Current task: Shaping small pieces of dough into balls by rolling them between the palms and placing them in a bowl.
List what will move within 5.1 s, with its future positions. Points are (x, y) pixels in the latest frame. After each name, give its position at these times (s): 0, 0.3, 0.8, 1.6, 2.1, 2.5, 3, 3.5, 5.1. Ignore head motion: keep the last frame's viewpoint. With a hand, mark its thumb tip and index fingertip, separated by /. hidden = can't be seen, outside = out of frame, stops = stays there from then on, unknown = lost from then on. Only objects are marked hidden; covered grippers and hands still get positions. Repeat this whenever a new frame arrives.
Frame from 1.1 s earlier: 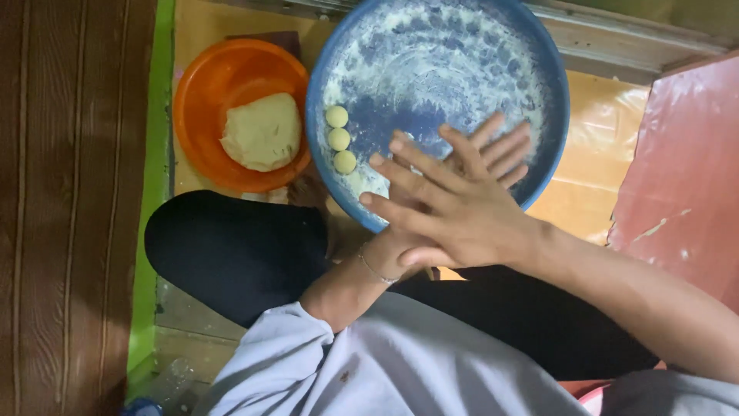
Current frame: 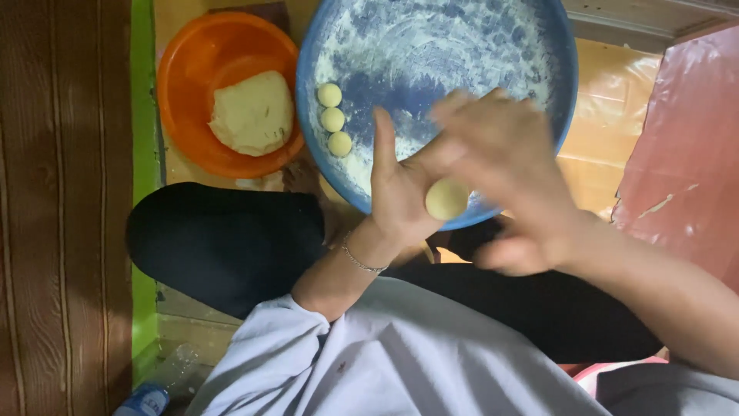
small yellow dough ball: (446, 199) (447, 205) (438, 196) (426, 186) (414, 158) (396, 138) (417, 111) (345, 76) (316, 82)
left hand: (373, 111)/(489, 110) (377, 117)/(498, 105) (447, 175)/(475, 115) (328, 101)/(412, 52) (327, 101)/(389, 51) (319, 85)/(376, 56) (261, 74)/(328, 47) (260, 49)/(240, 50) (251, 83)/(249, 86)
right hand: (506, 242)/(439, 142) (463, 247)/(411, 175) (451, 261)/(399, 193) (463, 189)/(433, 163) (435, 189)/(411, 138) (403, 168)/(394, 120) (434, 145)/(419, 101) (365, 87)/(343, 66) (350, 72)/(320, 52)

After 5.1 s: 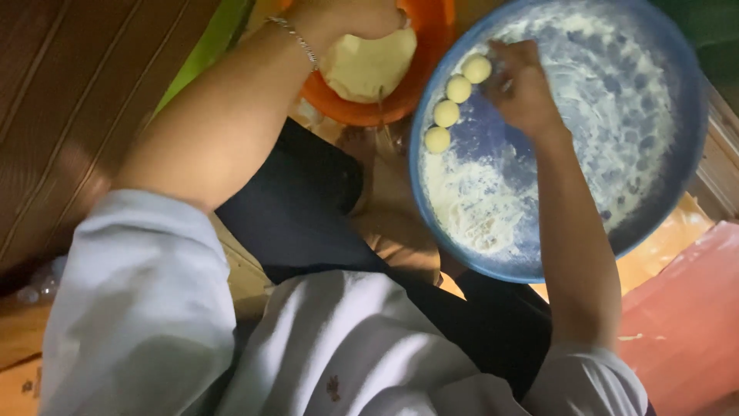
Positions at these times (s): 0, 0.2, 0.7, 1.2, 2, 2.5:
thin metal knife: (382, 112) (382, 112) (368, 104) (375, 108) (345, 78) (348, 76)
left hand: (392, 21)/(384, 23) (335, 41)/(338, 34) (331, 59)/(327, 49) (377, 55)/(389, 48) (330, 65)/(326, 56) (325, 58)/(334, 46)
right hand: (498, 81)/(490, 41) (466, 70)/(464, 38) (372, 131)/(377, 122) (373, 142)/(375, 128) (365, 120)/(364, 89) (362, 112)/(360, 89)

